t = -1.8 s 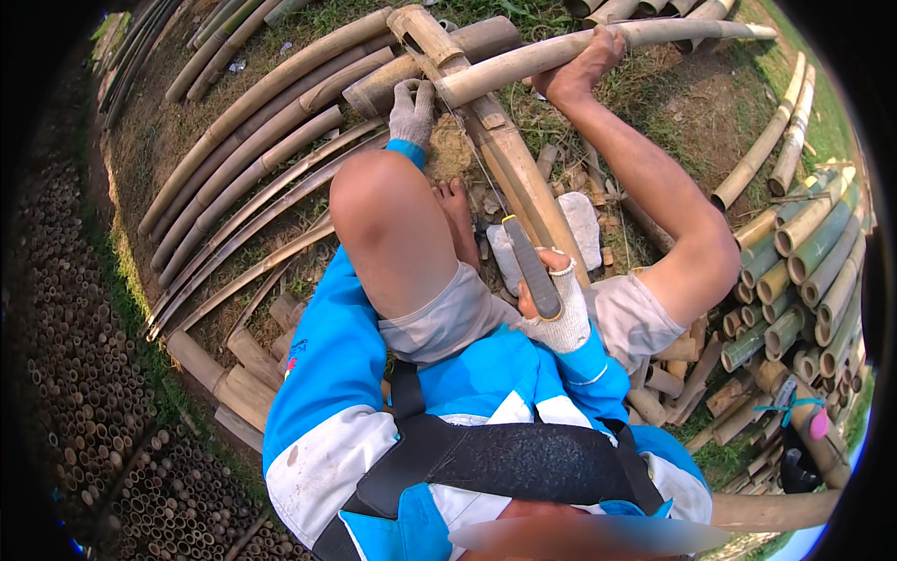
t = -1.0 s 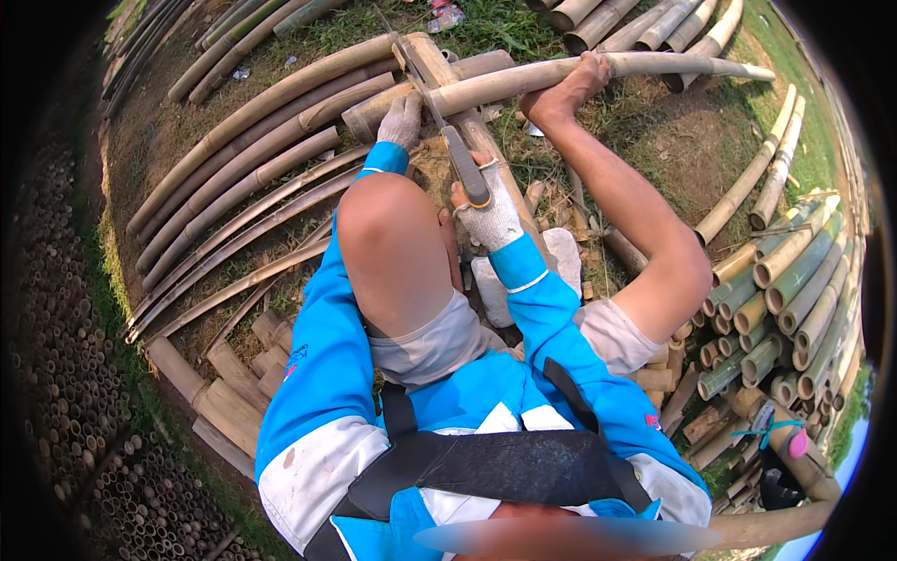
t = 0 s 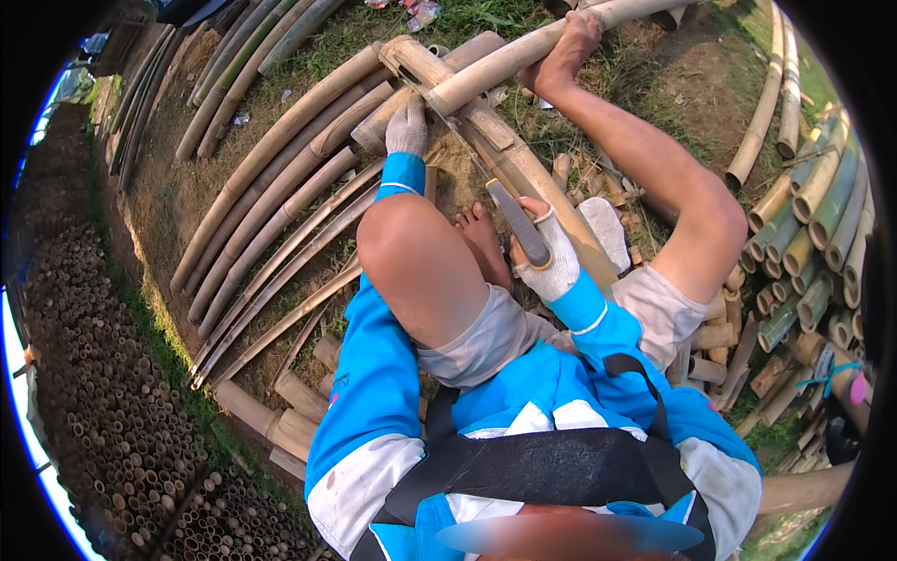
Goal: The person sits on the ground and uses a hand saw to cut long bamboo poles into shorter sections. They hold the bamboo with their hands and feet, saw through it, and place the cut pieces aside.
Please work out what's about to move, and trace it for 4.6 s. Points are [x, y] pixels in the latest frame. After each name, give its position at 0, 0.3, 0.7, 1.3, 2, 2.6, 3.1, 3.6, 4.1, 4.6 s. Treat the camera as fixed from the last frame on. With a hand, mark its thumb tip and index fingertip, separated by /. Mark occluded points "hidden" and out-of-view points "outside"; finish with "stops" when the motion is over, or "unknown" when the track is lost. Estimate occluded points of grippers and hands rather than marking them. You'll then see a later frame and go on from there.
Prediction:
hand saw with grey and yellow handle: [491, 180] [468, 143] [516, 247] [511, 236] [546, 263] [548, 270] [468, 151] [436, 95] [464, 147] [548, 277]
right hand: [514, 234]/[517, 198] [493, 205]/[500, 165] [519, 278]/[524, 238] [520, 279]/[528, 237] [554, 304]/[562, 269] [557, 304]/[566, 274] [498, 212]/[503, 174] [465, 157]/[466, 120] [495, 212]/[502, 169] [559, 303]/[569, 272]

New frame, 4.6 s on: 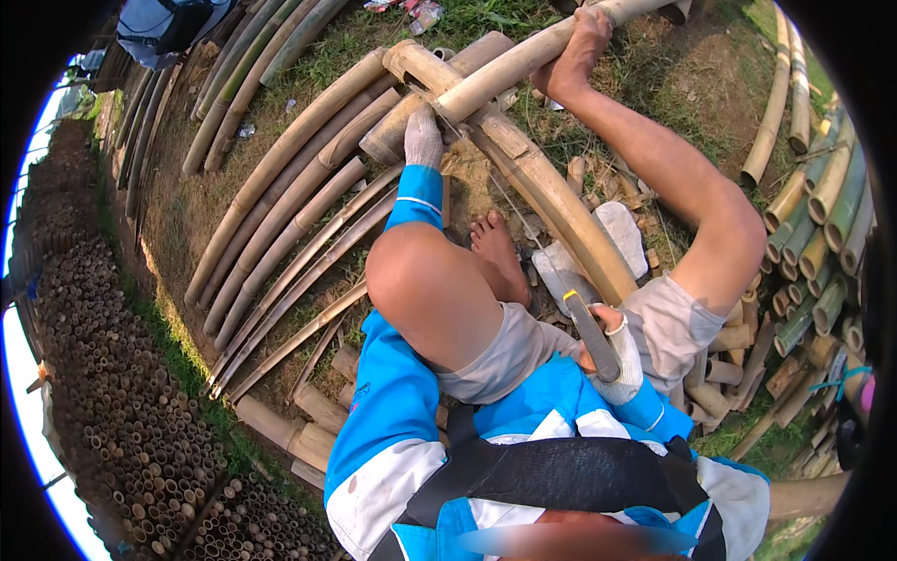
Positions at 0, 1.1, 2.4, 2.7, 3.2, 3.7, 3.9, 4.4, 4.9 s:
hand saw with grey and yellow handle: [566, 290] [519, 215] [517, 232] [487, 179] [553, 278] [531, 241] [508, 209] [553, 278] [496, 195]
right hand: [578, 316]/[588, 285] [544, 273]/[548, 233] [541, 283]/[541, 255] [518, 249]/[525, 203] [566, 330]/[574, 285] [548, 294]/[546, 257] [530, 264]/[528, 224] [562, 318]/[568, 283] [519, 258]/[522, 218]

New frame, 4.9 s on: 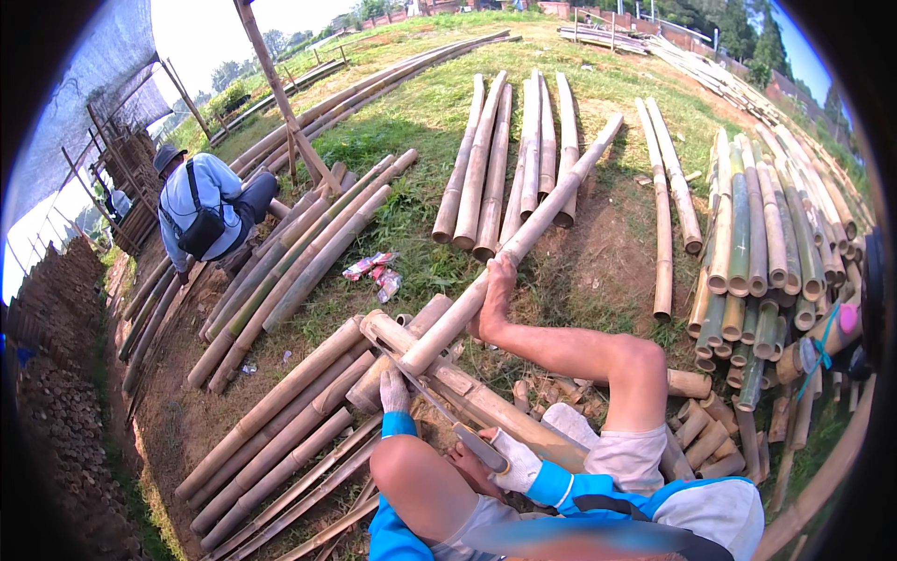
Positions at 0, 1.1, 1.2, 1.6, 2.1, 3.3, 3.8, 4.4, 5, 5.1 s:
hand saw with grey and yellow handle: [454, 424] [408, 384] [415, 391] [459, 424] [513, 476] [519, 460] [460, 412] [421, 379] [416, 373] [468, 417]
left hand: [392, 367]/[405, 370] [390, 367]/[401, 369] [390, 366]/[401, 369] [391, 364]/[401, 367] [394, 363]/[403, 366] [401, 366]/[405, 364] [404, 368]/[402, 359] [415, 371]/[404, 355] stops
right hand: [482, 467]/[477, 437] [431, 426]/[433, 397] [442, 434]/[443, 405] [490, 469]/[487, 438] [528, 503]/[522, 473] [538, 489]/[534, 459] [493, 454]/[487, 426] [458, 418]/[451, 394] [454, 412]/[446, 385] [496, 450]/[489, 425]

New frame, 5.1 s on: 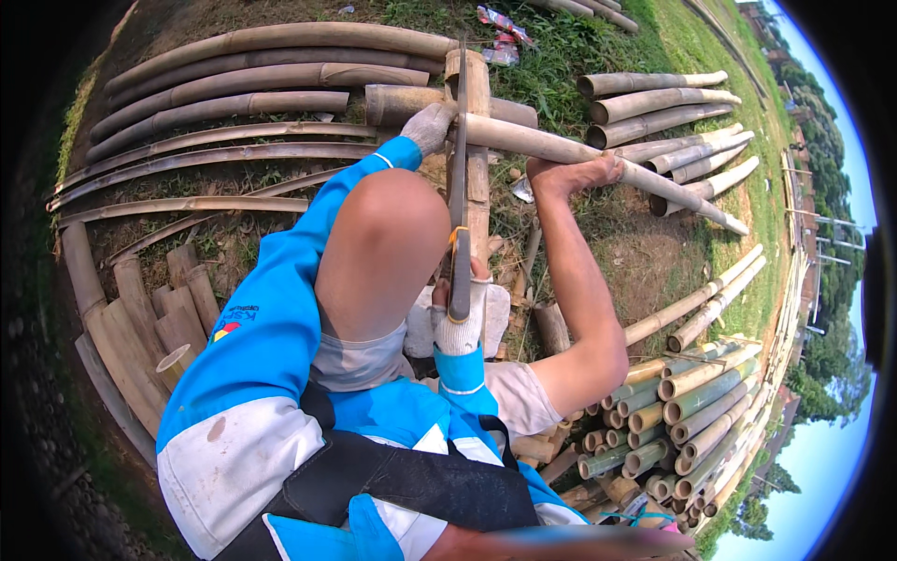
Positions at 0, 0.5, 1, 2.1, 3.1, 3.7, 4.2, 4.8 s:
hand saw with grey and yellow handle: [460, 224] [467, 134] [468, 145] [454, 304] [462, 144] [469, 133] [462, 179] [462, 208]
left hand: [445, 129]/[455, 110] [444, 119]/[453, 111] [446, 114]/[451, 111] [440, 114]/[443, 125] [442, 119]/[446, 111] [445, 113]/[445, 115] [445, 104]/[445, 117] [438, 108]/[442, 116]
right hand: [444, 278]/[468, 253] [447, 191]/[473, 168] [453, 211]/[476, 187] [443, 344]/[469, 317] [440, 207]/[473, 181] [447, 187]/[475, 164] [445, 246]/[475, 219] [442, 267]/[473, 240]

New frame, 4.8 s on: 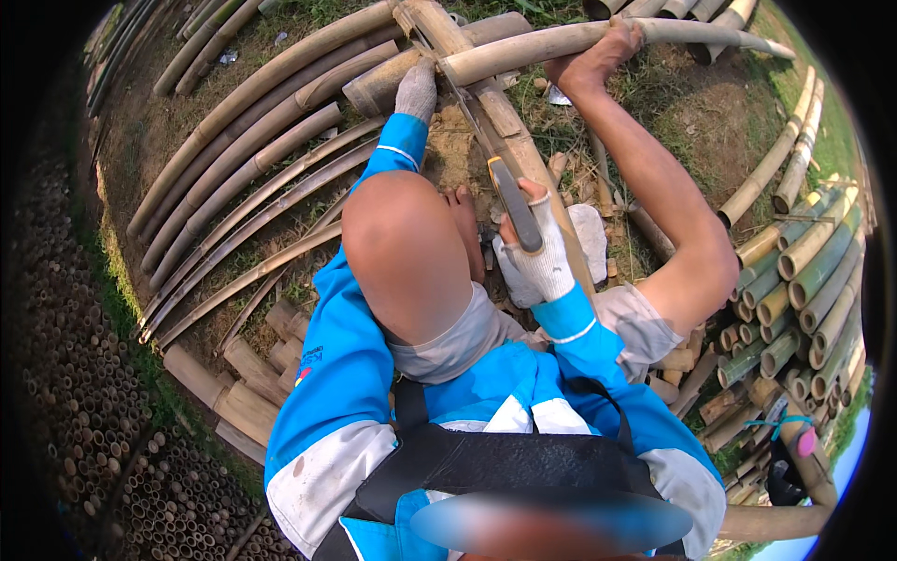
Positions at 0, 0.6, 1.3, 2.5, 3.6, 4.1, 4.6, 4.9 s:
hand saw with grey and yellow handle: [493, 156] [513, 197] [472, 102] [510, 190] [535, 259] [501, 185] [489, 195] [516, 260]
left hand: [424, 65]/[435, 69] [434, 57]/[443, 71] [437, 62]/[444, 60] [427, 60]/[441, 70] [430, 60]/[440, 69] [429, 53]/[445, 71] [417, 73]/[411, 87] [413, 72]/[423, 88]
right hand: [504, 222]/[520, 183] [519, 250]/[532, 215] [498, 172]/[503, 140] [516, 250]/[527, 216] [534, 304]/[543, 271] [501, 250]/[514, 219] [500, 255]/[515, 224] [526, 321]/[539, 290]

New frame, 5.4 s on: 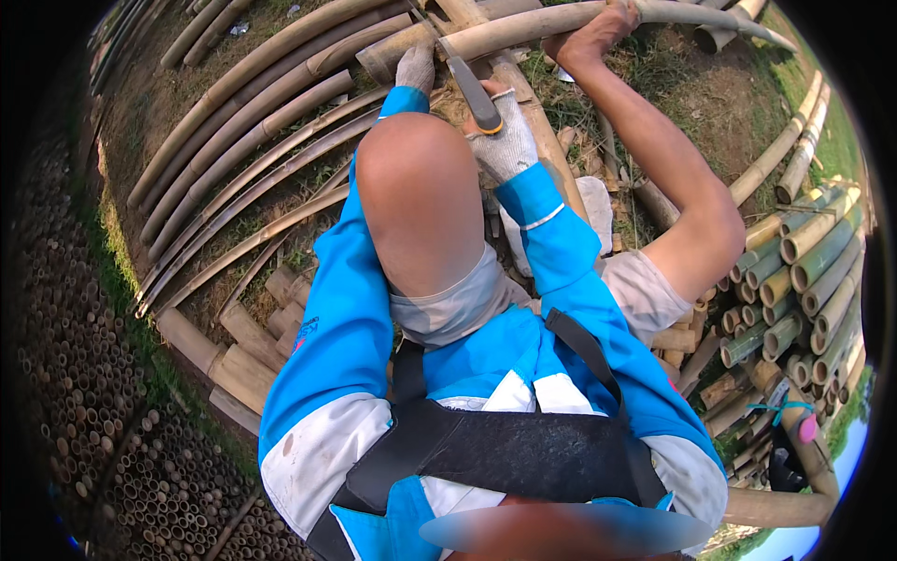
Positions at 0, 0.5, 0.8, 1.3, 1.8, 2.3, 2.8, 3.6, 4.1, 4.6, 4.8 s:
hand saw with grey and yellow handle: [453, 58] [470, 76] [512, 171] [455, 64] [476, 88] [534, 223] [532, 214] [519, 209] [524, 224] [472, 99] [537, 238]
left hand: [422, 37]/[437, 51] [424, 35]/[433, 47] [412, 54]/[425, 68] [435, 51]/[434, 45] [433, 45]/[433, 52] [431, 43]/[437, 57] [431, 41]/[436, 54] [420, 41]/[429, 50] [421, 42]/[430, 55] stops
right hand: [465, 132]/[482, 96] [488, 149]/[500, 112] [526, 233]/[536, 200] [478, 133]/[488, 100] [497, 166]/[509, 130] [536, 260]/[551, 226] [536, 259]/[547, 227] [522, 256]/[541, 220] [528, 272]/[540, 241] [484, 171]/[498, 134] [539, 277]/[557, 246]

